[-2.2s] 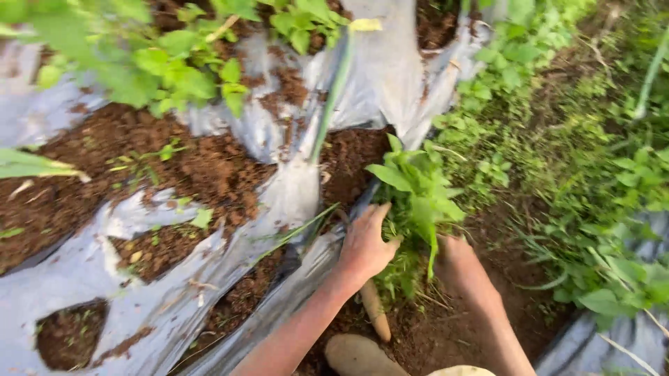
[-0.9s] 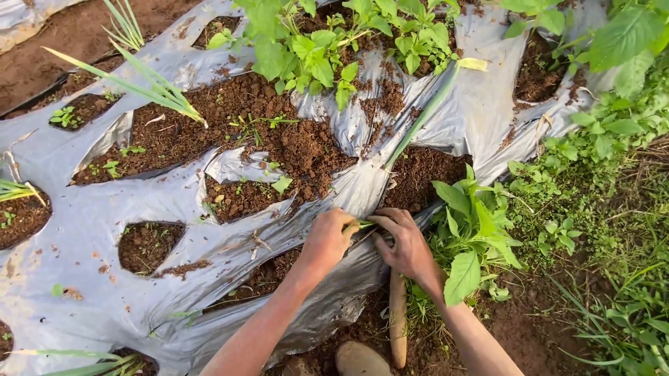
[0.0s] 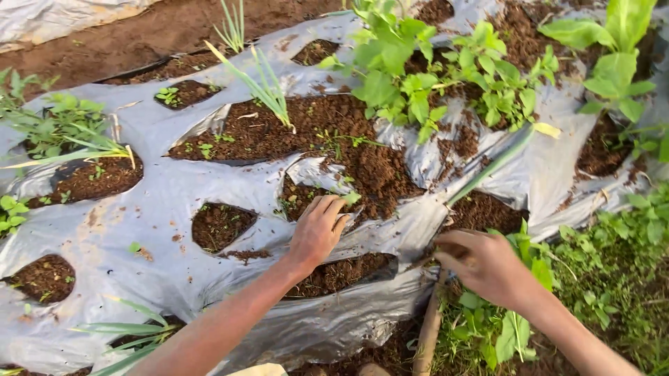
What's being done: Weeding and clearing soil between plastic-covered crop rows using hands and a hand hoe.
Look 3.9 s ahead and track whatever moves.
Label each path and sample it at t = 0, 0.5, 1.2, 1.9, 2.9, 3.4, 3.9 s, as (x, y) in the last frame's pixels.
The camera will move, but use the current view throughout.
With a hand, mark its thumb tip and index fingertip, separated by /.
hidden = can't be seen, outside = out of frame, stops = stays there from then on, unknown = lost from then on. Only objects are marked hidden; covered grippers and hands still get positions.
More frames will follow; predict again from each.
small weed sprig with pale leaf: (351, 197) (342, 179) (327, 201) (317, 218) (300, 211) (293, 207) (299, 205)
left hand: (349, 217)/(347, 202) (342, 194)/(344, 191) (323, 207)/(321, 207) (301, 220)/(304, 220) (279, 202)/(282, 196) (281, 216)/(290, 204) (301, 211)/(304, 208)
right hand: (439, 261)/(437, 247) (347, 184)/(346, 178) (356, 196)/(351, 192) (340, 195)/(335, 193) (345, 212)/(340, 209) (337, 193)/(335, 191) (310, 196)/(309, 188)

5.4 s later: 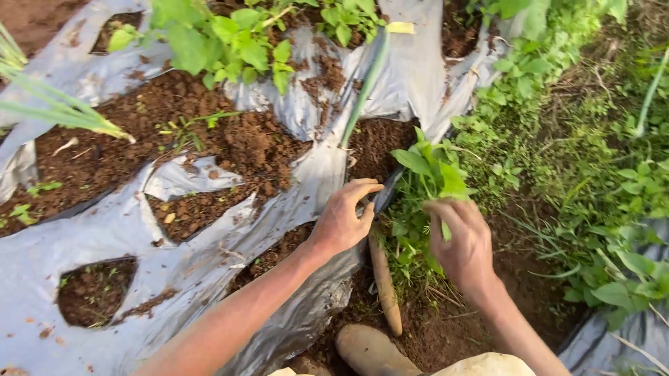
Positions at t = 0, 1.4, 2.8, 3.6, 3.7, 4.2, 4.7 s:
hand hoe with wooden handle: (380, 269) (494, 223) (493, 254) (448, 292) (448, 302) (443, 314) (417, 337)
bundle of leafy weeds: (429, 198) (429, 198) (429, 198) (423, 220) (423, 225) (429, 225) (407, 232)
left hand: (371, 207)/(383, 187) (341, 197)/(351, 189) (401, 239)/(414, 210) (417, 270)/(420, 227) (423, 275)/(424, 235) (450, 267)/(418, 235) (451, 260)/(414, 254)
right hand: (428, 219)/(421, 212) (478, 231)/(505, 208) (482, 232)/(483, 240) (453, 261)/(448, 271) (459, 257)/(452, 269) (463, 263)/(453, 263) (434, 293)/(439, 285)

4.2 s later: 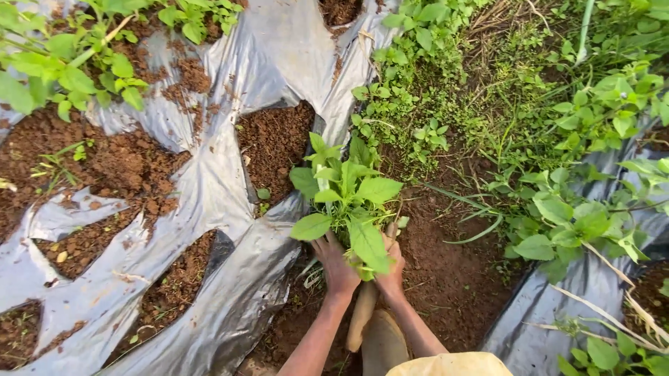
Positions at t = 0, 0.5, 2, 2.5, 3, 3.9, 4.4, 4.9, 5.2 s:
hand hoe with wooden handle: (369, 292) (359, 317) (369, 313) (350, 364) outside hidden hidden hidden hidden
bundle of leafy weeds: (350, 204) (339, 213) (357, 202) (291, 123) hidden hidden hidden hidden hidden
left hand: (363, 245)/(326, 219) (367, 237)/(340, 236) (380, 215)/(362, 216) (341, 133)/(296, 177) unknown
right hand: (386, 236)/(380, 238) (372, 270)/(384, 260) (390, 324)/(392, 321) unknown

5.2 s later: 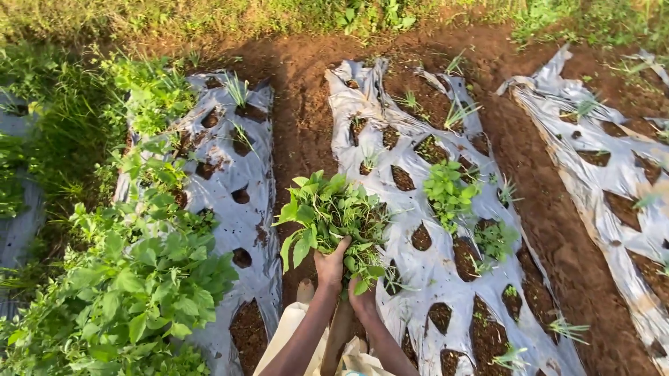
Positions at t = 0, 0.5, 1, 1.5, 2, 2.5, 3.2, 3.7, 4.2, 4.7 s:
hand hoe with wooden handle: (341, 324) (305, 258) (309, 204) (304, 149) (280, 89) (294, 35) outside outside outside outside
bundle of leafy weeds: (334, 221) (309, 181) (309, 156) (300, 125) (290, 90) (314, 57) (343, 17) outside outside outside
left hand: (348, 246)/(326, 248) (293, 169)/(274, 181) (295, 105)/(279, 127) (287, 46)/(275, 77) outside/(259, 25) outside outside outside outside outside
right hand: (359, 275)/(357, 270) (317, 216)/(316, 212) (313, 166)/(312, 165) (307, 120)/(306, 119) (290, 65)/(288, 65) (306, 18)/(304, 17) outside outside outside outside

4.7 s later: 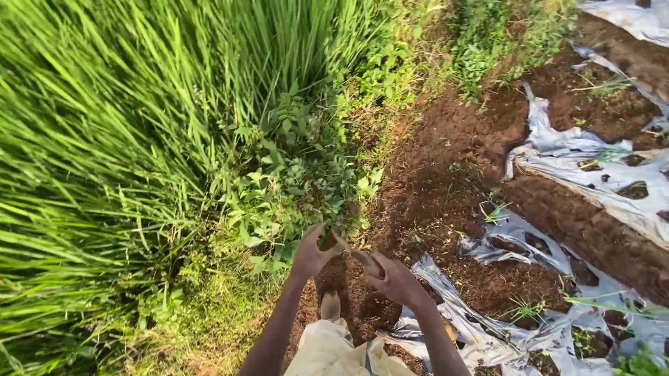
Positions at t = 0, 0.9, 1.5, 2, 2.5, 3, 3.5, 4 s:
hand hoe with wooden handle: (368, 263) (413, 264) outside outside outside outside outside outside
left hand: (340, 248)/(330, 223) (366, 243)/(362, 238) (326, 233)/(326, 244) outside outside outside outside outside
right hand: (366, 277)/(368, 268) (408, 280)/(411, 276) outside outside outside outside outside outside

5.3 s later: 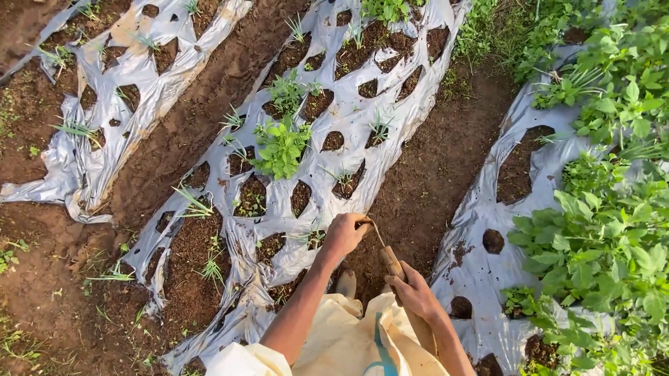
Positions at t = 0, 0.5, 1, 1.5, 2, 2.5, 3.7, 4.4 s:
hand hoe with wooden handle: (394, 267) (416, 246) (411, 243) (413, 251) (464, 253) (539, 192) (573, 46) (498, 90)
left hand: (370, 228)/(369, 222) (384, 220)/(374, 212) (371, 217)/(367, 212) (356, 226)/(351, 220) (369, 219)/(370, 220) (439, 170)/(436, 173) (494, 49)/(489, 55) (497, 53)/(498, 54)
right hand: (385, 277)/(388, 284) (410, 257)/(417, 260) (403, 251)/(408, 256) (402, 258)/(408, 264) (454, 255)/(454, 264) (527, 192)/(531, 201) (568, 39)/(565, 47) (496, 83)/(493, 88)

